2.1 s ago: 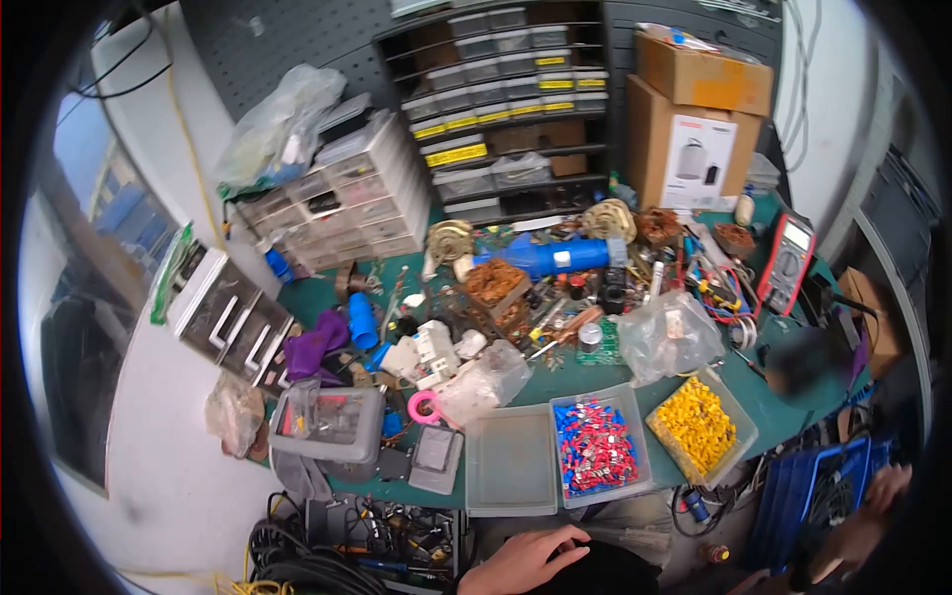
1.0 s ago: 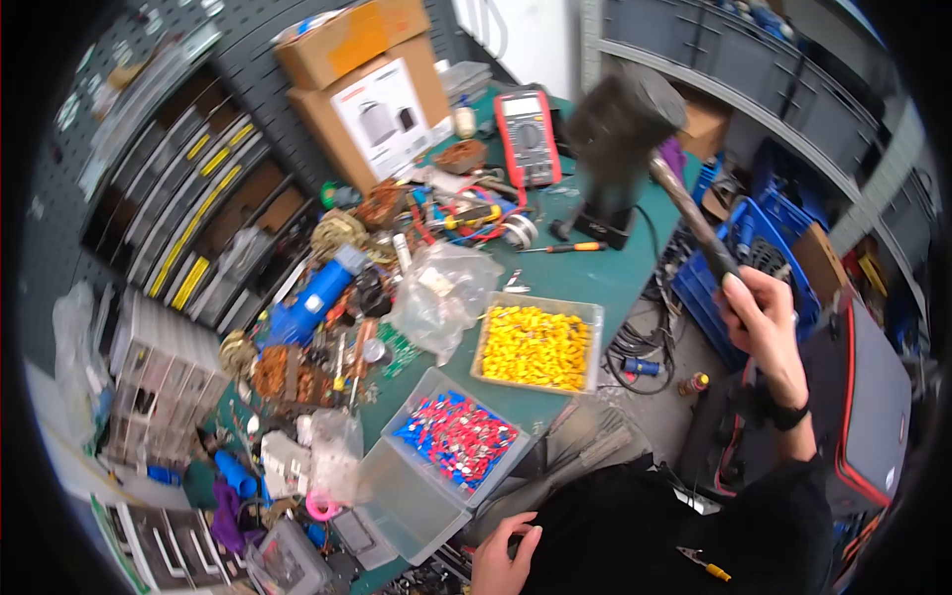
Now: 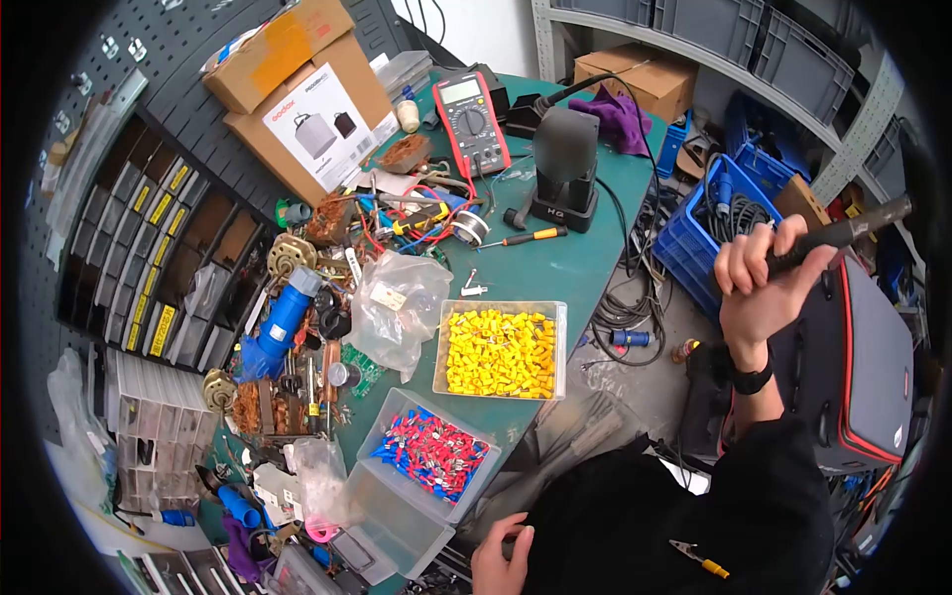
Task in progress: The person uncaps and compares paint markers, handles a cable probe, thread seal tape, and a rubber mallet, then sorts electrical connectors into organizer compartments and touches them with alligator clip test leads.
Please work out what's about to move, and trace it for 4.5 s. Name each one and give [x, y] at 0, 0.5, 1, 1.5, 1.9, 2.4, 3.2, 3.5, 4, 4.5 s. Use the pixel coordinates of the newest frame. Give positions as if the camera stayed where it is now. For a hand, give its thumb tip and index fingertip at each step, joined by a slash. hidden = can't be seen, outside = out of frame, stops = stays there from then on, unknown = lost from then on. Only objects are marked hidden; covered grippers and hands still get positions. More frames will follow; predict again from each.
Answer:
black rubber mallet: [881, 216] [741, 147] [896, 325] [725, 114] [833, 247] [630, 241] [778, 236] [666, 227] [759, 239] [796, 247]
left hand: [531, 532]/[525, 519] [537, 523]/[530, 511] [541, 514]/[535, 502] [533, 526]/[526, 515] [414, 552]/[395, 543] [436, 494]/[409, 472] [418, 466]/[399, 440] [430, 458]/[403, 430] [400, 453]/[383, 436] [424, 463]/[400, 445]
right hand: [832, 253]/[780, 251] [730, 238]/[709, 265] [871, 332]/[832, 284] [726, 221]/[708, 254] [840, 257]/[800, 255] [653, 334]/[655, 331] [707, 324]/[680, 315] [673, 317]/[669, 317] [700, 339]/[677, 337] [711, 290]/[704, 304]

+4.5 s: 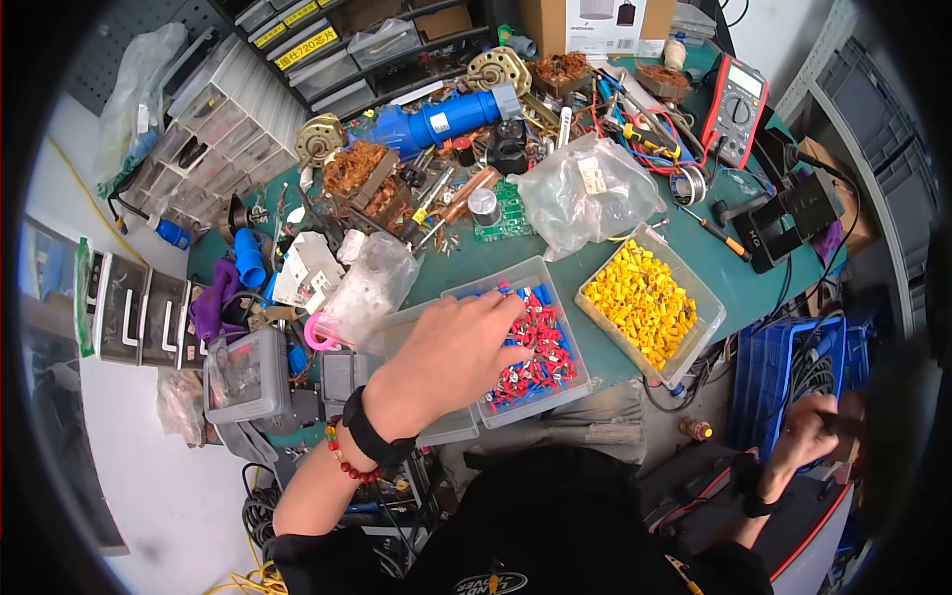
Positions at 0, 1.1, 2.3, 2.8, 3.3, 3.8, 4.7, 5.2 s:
black rubber mallet: [881, 431] hidden [902, 394] hidden [893, 392] [855, 529] [858, 439] [852, 394]
left hand: [523, 354]/[512, 318] [511, 373]/[516, 317] [515, 375]/[521, 319] [524, 377]/[522, 313] [522, 381]/[518, 317] [516, 375]/[514, 315] [503, 361]/[521, 321] [515, 381]/[515, 330]
right hand: [822, 405]/[804, 411] [871, 453]/[833, 476] [829, 385]/[809, 423] [856, 416]/[824, 443] [832, 384]/[815, 422] [866, 440]/[838, 466] [885, 447]/[891, 423] [775, 388]/[773, 429]

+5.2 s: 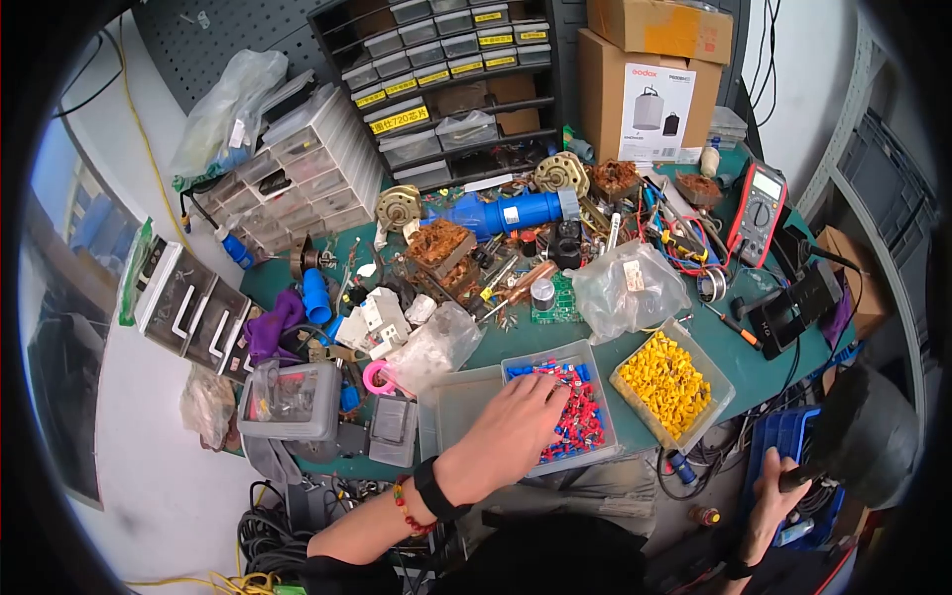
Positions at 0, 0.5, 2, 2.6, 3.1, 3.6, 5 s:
black rubber mallet: [845, 449] [539, 472] [304, 467] [313, 462] [328, 465] [325, 449] hidden
black charger base marked HG: [776, 323] [776, 323] [776, 328] [790, 350] [867, 272] [779, 343] [780, 325]
black battery pack: [814, 295] [814, 295] [816, 297] [831, 323] [916, 244] [817, 315] hidden
left hand: [556, 436]/[563, 394] [622, 522]/[634, 497] [391, 504]/[390, 502] [408, 508]/[412, 502] [429, 512]/[423, 496] [424, 510]/[430, 501] unknown
right hand: [775, 452]/[773, 488] [596, 534]/[593, 500] [780, 310]/[793, 301] [791, 335]/[807, 322] [868, 253]/[883, 238] [781, 327]/[795, 315] unknown

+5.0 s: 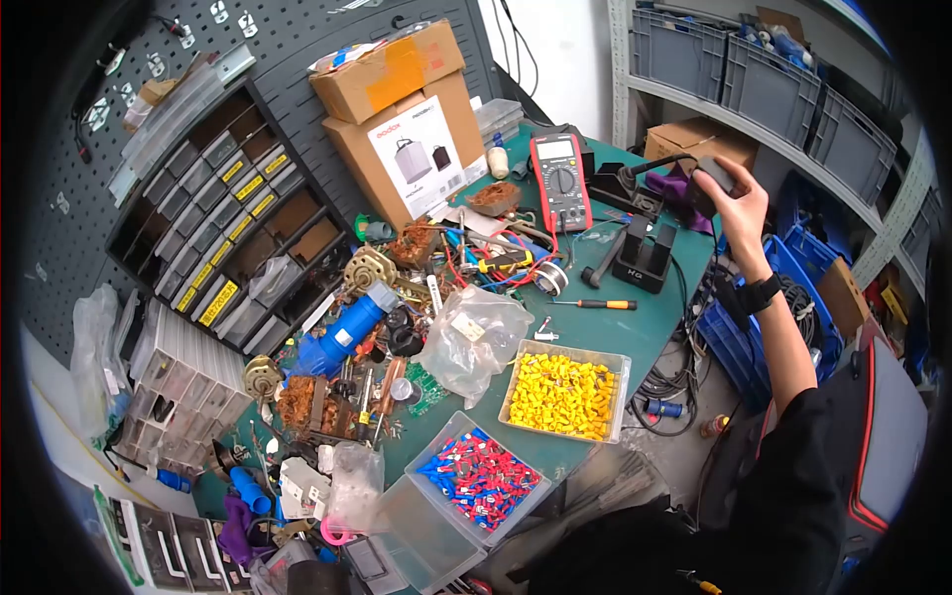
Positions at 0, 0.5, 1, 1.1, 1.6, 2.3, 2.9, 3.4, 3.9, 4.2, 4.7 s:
black rubber mallet: hidden hidden [329, 592] outside outside [617, 418] [744, 442] [682, 429] [676, 415] [690, 410] [690, 415]

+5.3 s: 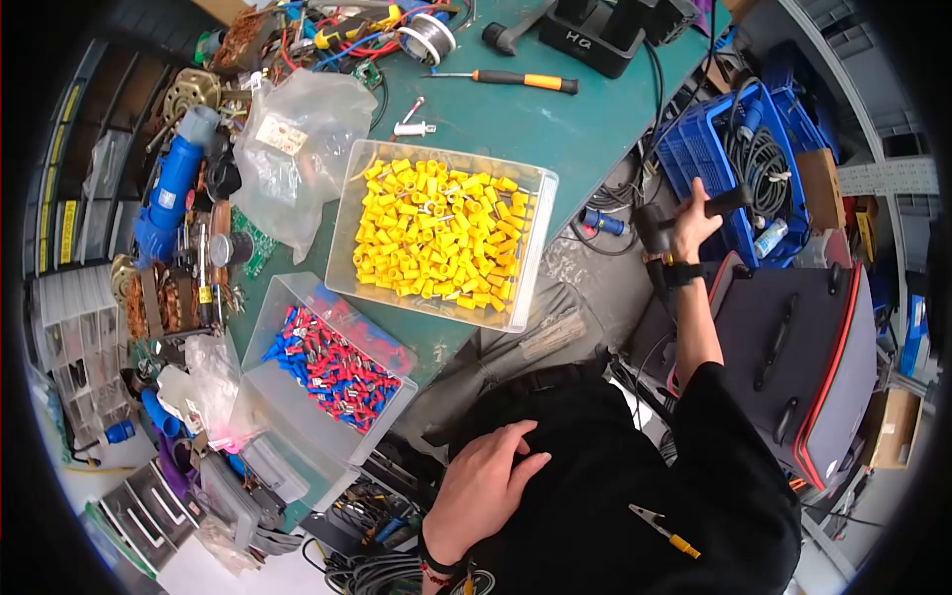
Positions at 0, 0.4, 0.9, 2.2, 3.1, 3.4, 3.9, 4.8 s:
black rubber mallet: [669, 223] [803, 277] [676, 273] [677, 251] [674, 257] [753, 272] [739, 268] [815, 271]
left hand: [542, 456]/[531, 425] [553, 445]/[543, 413] [553, 457]/[541, 426] [548, 446]/[536, 418] [540, 437]/[526, 411] [542, 433]/[528, 405] [539, 440]/[525, 411] [531, 484]/[512, 449]
right hand: [697, 178]/[690, 201] [903, 324]/[883, 279] [724, 222]/[721, 248] [699, 197]/[699, 238] [708, 212]/[705, 246] [844, 267]/[816, 263] [831, 236]/[815, 269] [897, 245]/[881, 223]

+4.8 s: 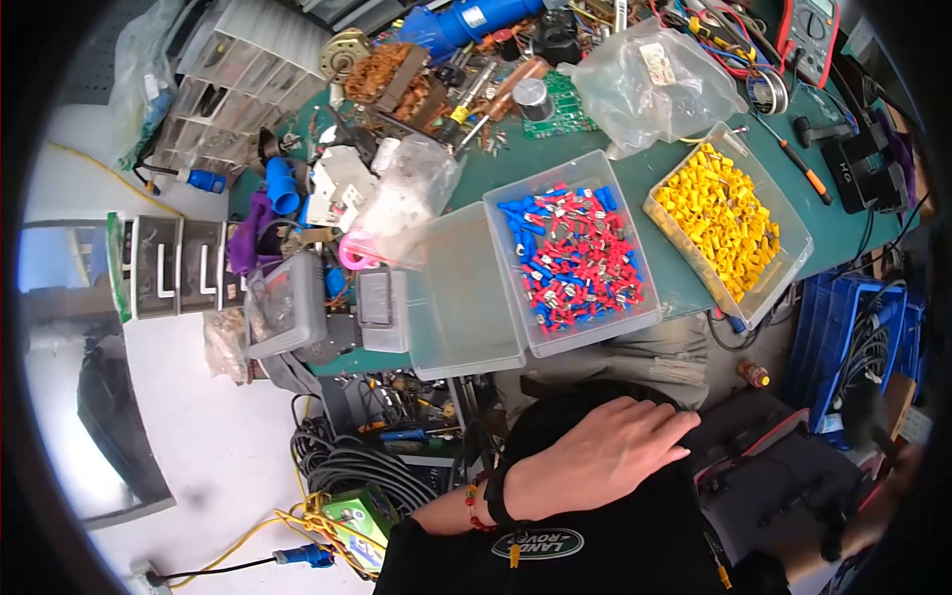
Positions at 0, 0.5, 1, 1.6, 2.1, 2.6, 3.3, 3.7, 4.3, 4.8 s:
black rubber mallet: [878, 434] [820, 395] [871, 409] [880, 427] [822, 391] [848, 381] [910, 416] [805, 373] [805, 355] [872, 420]
left hand: [676, 456]/[686, 417] [585, 313]/[565, 258] [592, 302]/[572, 233] [605, 306]/[593, 211] [579, 276]/[578, 244] [594, 301]/[590, 221] [597, 297]/[591, 241] [587, 289]/[581, 239] [589, 292]/[583, 235] [584, 294]/[584, 230]

